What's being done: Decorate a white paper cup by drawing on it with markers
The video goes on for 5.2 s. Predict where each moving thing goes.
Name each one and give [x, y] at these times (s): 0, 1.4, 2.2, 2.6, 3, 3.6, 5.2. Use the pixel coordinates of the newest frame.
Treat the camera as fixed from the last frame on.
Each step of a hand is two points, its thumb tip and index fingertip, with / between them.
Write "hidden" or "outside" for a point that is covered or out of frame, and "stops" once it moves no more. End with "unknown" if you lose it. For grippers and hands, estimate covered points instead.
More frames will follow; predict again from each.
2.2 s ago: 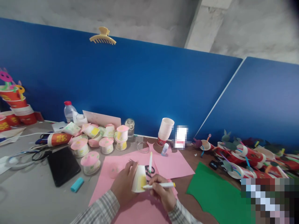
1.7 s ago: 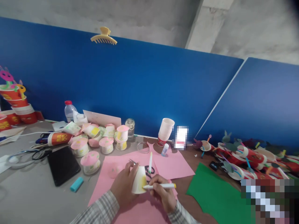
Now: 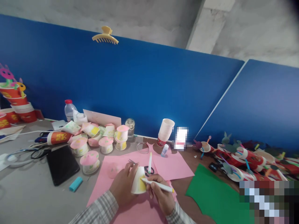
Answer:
right hand: [152, 182]/[150, 181] [151, 183]/[149, 181] [151, 186]/[149, 187] [151, 186]/[149, 187] [151, 187]/[149, 188] [153, 181]/[150, 181] unknown

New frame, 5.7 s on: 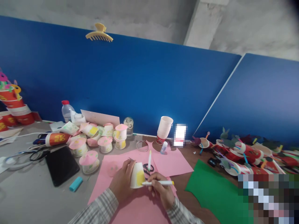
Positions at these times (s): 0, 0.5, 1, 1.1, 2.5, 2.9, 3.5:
right hand: [152, 181]/[150, 182] [153, 177]/[151, 179] [152, 181]/[150, 183] [152, 179]/[151, 180] [155, 174]/[152, 175] [155, 173]/[153, 175] [155, 176]/[151, 175]

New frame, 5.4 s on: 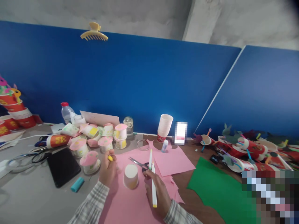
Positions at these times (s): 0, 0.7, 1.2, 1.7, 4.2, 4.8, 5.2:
white marker with yellow tip: [154, 185] [156, 197] [154, 201] [155, 199] [147, 195] [154, 193] [157, 171]
yellow marker cap: [110, 158] [124, 172] [119, 163] [127, 180] [144, 185] [148, 173] [159, 158]
left hand: [117, 157]/[114, 150] [125, 175]/[128, 167] [120, 165]/[121, 162] [130, 187]/[129, 183] [138, 182]/[142, 179] [132, 177]/[129, 165] [139, 179]/[130, 156]
right hand: [147, 184]/[146, 173] [152, 204]/[146, 184] [146, 199]/[142, 192] [151, 203]/[146, 187] [144, 206]/[139, 206] [146, 191]/[142, 190] [157, 177]/[152, 162]

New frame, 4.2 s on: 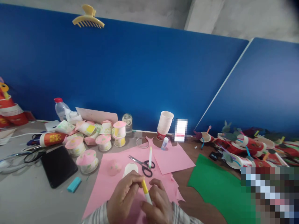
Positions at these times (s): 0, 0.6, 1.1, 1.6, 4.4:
white marker with yellow tip: [148, 196] [155, 194] [157, 170] [154, 174] [152, 184]
yellow marker cap: [144, 186] [149, 173] [159, 157] [156, 158] [153, 160]
left hand: [139, 184]/[142, 181] [132, 179]/[129, 165] [139, 180]/[129, 155] [139, 178]/[130, 156] [140, 183]/[132, 159]
right hand: [145, 208]/[140, 208] [147, 192]/[143, 191] [158, 176]/[152, 162] [155, 174]/[150, 163] [150, 158]/[147, 154]

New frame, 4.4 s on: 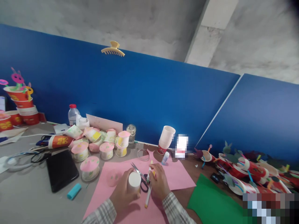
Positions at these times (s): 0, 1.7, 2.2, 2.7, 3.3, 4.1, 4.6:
white paper cup with yellow patch: [134, 184] [132, 179] [129, 176] [131, 178] [135, 181] [136, 178] [136, 178]
white marker with yellow tip: [149, 193] [149, 193] [149, 193] [149, 193] [152, 198] [155, 178] [155, 183]
yellow marker cap: [154, 174] hidden hidden hidden hidden [145, 188] [142, 188]
black-handled scissors: [143, 178] hidden [149, 168] stops
left hand: [140, 196]/[134, 169] [128, 176]/[130, 163] [123, 170]/[130, 167] [128, 173]/[129, 170] [132, 178]/[131, 164] [142, 197]/[139, 178] [142, 192]/[142, 186]

